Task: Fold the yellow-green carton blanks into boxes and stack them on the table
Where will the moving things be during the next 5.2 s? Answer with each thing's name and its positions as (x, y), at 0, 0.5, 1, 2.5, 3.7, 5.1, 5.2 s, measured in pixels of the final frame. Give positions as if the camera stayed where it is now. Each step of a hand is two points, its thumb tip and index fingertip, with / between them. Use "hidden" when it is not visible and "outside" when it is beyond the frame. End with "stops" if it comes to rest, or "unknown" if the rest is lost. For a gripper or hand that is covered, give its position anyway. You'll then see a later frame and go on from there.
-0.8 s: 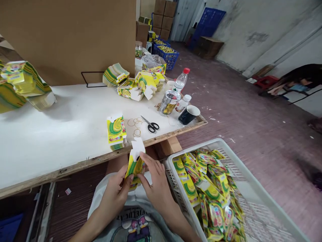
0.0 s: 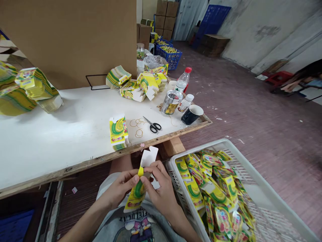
yellow-green carton: (138, 187) (144, 173) (145, 184) hidden hidden hidden hidden
yellow-green carton: (118, 129) (118, 129) (118, 129) (118, 130) (141, 184) (145, 176) (146, 174)
left hand: (140, 177)/(147, 177) (140, 170)/(139, 155) (142, 181)/(141, 158) (119, 144)/(119, 135) (141, 173)/(149, 175) (144, 173)/(145, 160) (144, 172)/(145, 159)
right hand: (143, 177)/(141, 172) (151, 167)/(152, 158) (152, 167)/(149, 162) unknown

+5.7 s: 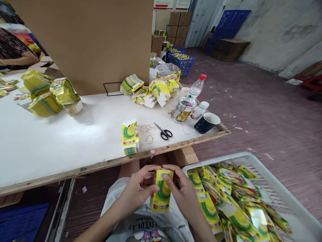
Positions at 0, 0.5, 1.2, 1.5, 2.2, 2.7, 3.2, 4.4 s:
yellow-green carton: (130, 132) (131, 135) (165, 165) (158, 170) (154, 193) (152, 190) (160, 179) (161, 189)
left hand: (160, 185)/(160, 168) (130, 149)/(133, 142) (150, 193)/(161, 188) (150, 176)/(152, 164) (155, 181)/(163, 189) (155, 182)/(162, 181) (161, 184)/(159, 174) (160, 187)/(161, 167)
right hand: (168, 174)/(165, 168) (175, 177)/(174, 174) (171, 170)/(163, 168) (158, 175)/(163, 164) (159, 185)/(157, 178) (159, 183)/(158, 184) (165, 178)/(163, 182) (164, 180)/(164, 170)

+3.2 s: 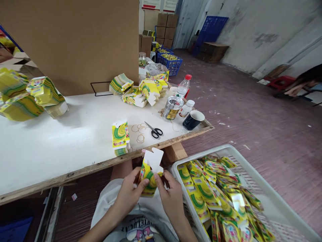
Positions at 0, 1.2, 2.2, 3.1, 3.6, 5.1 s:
yellow-green carton: (150, 176) (151, 186) (210, 184) hidden hidden hidden
yellow-green carton: (120, 134) (120, 134) (121, 136) (141, 173) (136, 191) (144, 186)
left hand: (152, 181)/(150, 171) (150, 184)/(151, 165) (120, 148)/(119, 136) (138, 181)/(146, 177) (136, 181)/(145, 191) (143, 183)/(147, 170)
right hand: (155, 175)/(154, 179) (154, 177)/(154, 167) (199, 176)/(199, 173) (143, 174)/(152, 162) (145, 178)/(143, 180) (151, 176)/(149, 168)

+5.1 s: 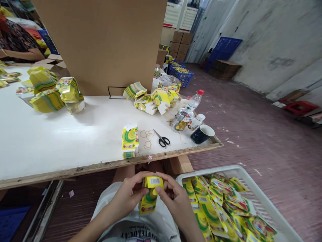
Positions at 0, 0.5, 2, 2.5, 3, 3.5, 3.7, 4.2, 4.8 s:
yellow-green carton: (151, 193) (154, 199) hidden hidden hidden hidden hidden hidden hidden
yellow-green carton: (130, 137) (130, 137) (147, 177) (149, 184) (143, 191) (152, 178) (152, 183) (155, 199) (154, 192)
left hand: (149, 189)/(154, 177) (156, 193)/(156, 176) (153, 183)/(155, 179) (151, 185)/(155, 193) (145, 177)/(149, 185) (153, 179)/(153, 177) (150, 182)/(147, 160) (154, 199)/(153, 166) (154, 187)/(157, 170)
right hand: (158, 184)/(156, 175) (159, 181)/(156, 176) (154, 182)/(152, 168) (154, 183)/(153, 181) (153, 183)/(149, 186) (157, 179)/(155, 183) (161, 180)/(165, 164) (164, 179)/(160, 175) (159, 178)/(159, 168)

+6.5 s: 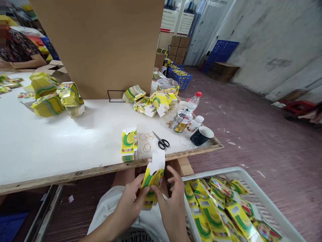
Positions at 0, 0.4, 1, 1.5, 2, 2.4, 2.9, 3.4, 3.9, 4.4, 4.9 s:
yellow-green carton: (152, 180) (149, 191) (147, 195) (152, 203) (152, 197) (152, 198) (165, 199) (164, 187) (163, 185) (182, 194) hidden
left hand: (151, 184)/(155, 172) (152, 192)/(157, 191) (149, 181)/(152, 186) (151, 196)/(153, 179) (151, 194)/(152, 179) (152, 193)/(153, 175) (161, 196)/(165, 179) (160, 185)/(165, 184) (160, 185)/(162, 180) (153, 176)/(157, 166) (121, 155)/(127, 150)
right hand: (156, 182)/(167, 167) (154, 188)/(153, 185) (155, 185)/(152, 189) (161, 186)/(156, 182) (168, 187)/(158, 182) (156, 186)/(157, 177) (175, 186)/(170, 183) (169, 188)/(167, 186) (167, 189)/(167, 186) (190, 187)/(187, 175) (168, 178)/(162, 174)

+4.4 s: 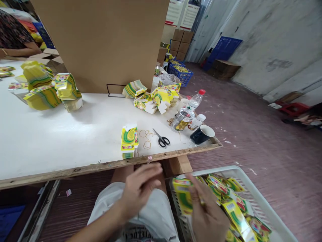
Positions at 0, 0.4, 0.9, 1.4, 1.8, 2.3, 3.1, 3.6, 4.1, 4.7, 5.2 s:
yellow-green carton: (129, 136) (129, 138) (151, 174) (147, 198) (152, 188) (153, 210) (153, 194) (156, 188) (233, 204) hidden hidden
yellow-green carton: hidden hidden (129, 137) (129, 137) (129, 137) (129, 137) (129, 137) (129, 137) (129, 140) (155, 173) (150, 181)
left hand: (155, 176)/(159, 166) (121, 154)/(127, 148) (150, 180)/(154, 173) (150, 190)/(157, 194) (152, 180)/(155, 183) (154, 204)/(154, 185) (154, 188)/(155, 171) (154, 188)/(158, 179) (130, 152)/(132, 141) (150, 188)/(148, 165) (148, 186)/(156, 184)
right hand: (191, 187)/(188, 175) (169, 178)/(162, 172) (156, 180)/(165, 168) (157, 186)/(154, 189) (159, 183)/(156, 184) (165, 186)/(162, 193) (160, 181)/(160, 169) (166, 179)/(161, 178) (217, 190)/(216, 185) (163, 179)/(159, 178) (156, 185)/(157, 168)

